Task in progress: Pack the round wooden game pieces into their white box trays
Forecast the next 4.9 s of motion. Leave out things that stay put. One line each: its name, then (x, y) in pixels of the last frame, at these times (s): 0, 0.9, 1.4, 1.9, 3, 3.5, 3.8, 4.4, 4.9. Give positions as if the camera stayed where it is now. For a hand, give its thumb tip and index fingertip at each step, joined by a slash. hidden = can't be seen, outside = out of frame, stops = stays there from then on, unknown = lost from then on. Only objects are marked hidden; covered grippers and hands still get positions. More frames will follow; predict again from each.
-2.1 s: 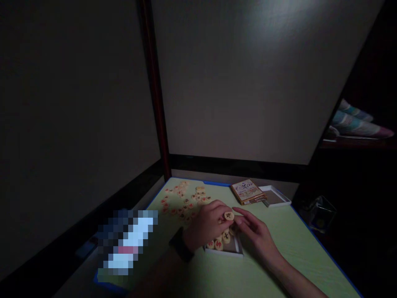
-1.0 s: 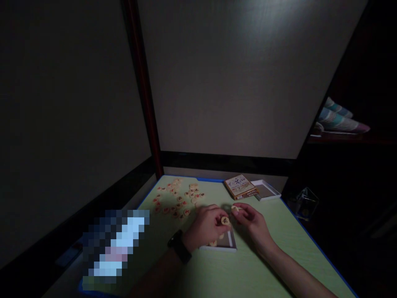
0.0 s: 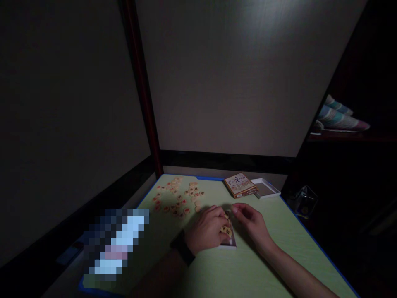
round wooden game piece: (236, 210) (228, 231) stops
left hand: (230, 241)/(230, 230) (208, 219)/(209, 215) (208, 215)/(208, 214) (192, 203)/(196, 201) (170, 209)/(174, 205) (174, 200)/(177, 202) (180, 204)/(180, 203) stops
right hand: (232, 209)/(232, 208) (227, 238)/(223, 231) (228, 235)/(223, 228) (227, 224)/(225, 225) (229, 218)/(227, 223) (227, 219)/(226, 224) stops

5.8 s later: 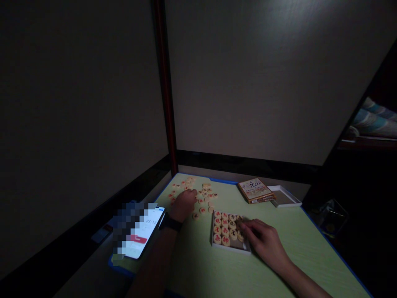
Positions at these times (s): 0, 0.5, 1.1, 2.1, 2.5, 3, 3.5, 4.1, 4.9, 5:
left hand: (194, 199)/(196, 199) (190, 199)/(195, 197) (204, 202)/(209, 197) (227, 218)/(233, 213) (226, 214)/(231, 212) (200, 189)/(204, 185) (198, 196)/(202, 189) (200, 196)/(201, 192) (200, 198)/(200, 197) (200, 197)/(200, 197)
right hand: (242, 225)/(239, 231) (242, 225)/(240, 231) (242, 223)/(239, 227) (240, 241)/(241, 251) (238, 242)/(243, 255) (243, 240)/(245, 255) (246, 230)/(246, 242) stops

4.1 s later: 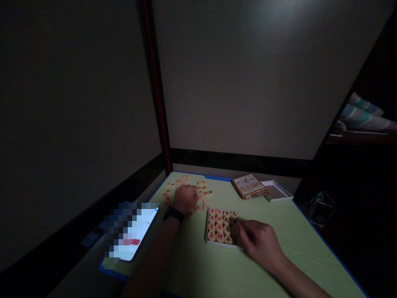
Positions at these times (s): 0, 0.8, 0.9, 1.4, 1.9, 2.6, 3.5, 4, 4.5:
left hand: (195, 194)/(196, 190) (194, 195)/(194, 194) (194, 195)/(195, 195) (201, 193)/(204, 189) (233, 231)/(237, 222) (213, 199)/(214, 206) (168, 175)/(172, 187) (191, 196)/(191, 195) (191, 196)/(190, 196)
right hand: (239, 225)/(240, 236) (238, 226)/(240, 237) (237, 225)/(240, 237) (238, 224)/(238, 235) (232, 221)/(239, 235) (231, 235)/(236, 250) (236, 225)/(237, 234) (229, 204)/(229, 208) (200, 194)/(203, 191)

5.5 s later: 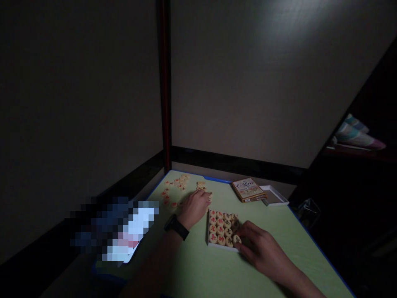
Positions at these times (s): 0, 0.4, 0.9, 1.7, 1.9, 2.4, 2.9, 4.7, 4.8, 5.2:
printed orange box lid: (247, 189) (247, 189) (247, 189) (247, 189) (247, 189) (247, 189) (247, 189) hidden hidden (228, 195)
round wooden game piece: hidden hidden (218, 205) (238, 240) (242, 238) (239, 243) (241, 245) stops
left hand: (209, 202)/(211, 199) (208, 202)/(210, 200) (219, 210)/(221, 205) (241, 251)/(236, 231) (237, 236)/(235, 221) (215, 203)/(217, 205) (210, 208)/(212, 215) (214, 208)/(215, 216) (213, 207)/(214, 215) (217, 193)/(216, 192)
right hand: (238, 244)/(236, 242) (240, 244)/(238, 241) (243, 233)/(241, 235) (238, 244)/(227, 235) (238, 245)/(233, 236) (239, 251)/(234, 241) (250, 212)/(248, 209) unknown

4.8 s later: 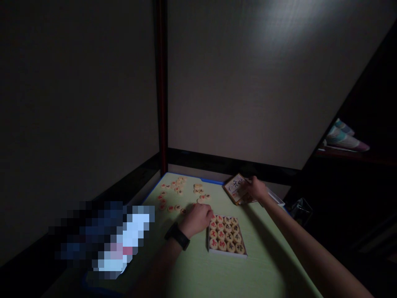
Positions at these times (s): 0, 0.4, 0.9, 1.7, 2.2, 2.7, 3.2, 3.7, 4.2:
printed orange box lid: hidden (226, 198) (228, 220) (228, 227) (225, 236) (226, 237) (226, 230) (233, 218) (233, 217)
left hand: (211, 211)/(212, 219) (215, 196)/(214, 195) (213, 202)/(207, 213) (212, 211)/(211, 219) (212, 219)/(211, 216) (212, 219)/(211, 218) (213, 216)/(214, 212) (226, 235)/(229, 219) (229, 234)/(234, 224)

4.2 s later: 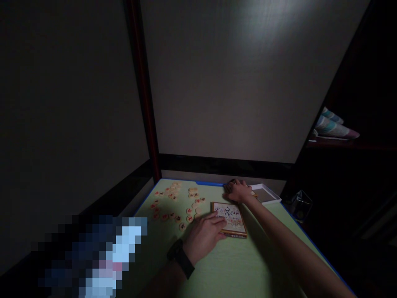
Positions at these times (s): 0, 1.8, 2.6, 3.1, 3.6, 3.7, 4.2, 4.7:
printed orange box lid: (228, 219) (224, 197) stops
printed orange box lid: (239, 191) (241, 197) stops
white box tray: (265, 195) (265, 195) (286, 226) (230, 247) (232, 250) (232, 248) (224, 241) (225, 238)
left hand: (226, 238)/(231, 226) (217, 209)/(217, 207) (216, 207)/(216, 206) (194, 193)/(197, 197) (186, 220)/(183, 220) (187, 228)/(184, 223) (183, 228)/(184, 224) (166, 201)/(171, 205)
right hand: (224, 195)/(227, 187) (227, 193)/(231, 190) (283, 230)/(276, 229) (220, 270)/(221, 276) (234, 232)/(234, 226) (239, 234)/(236, 232) (234, 220)/(229, 221) (229, 229)/(223, 221)

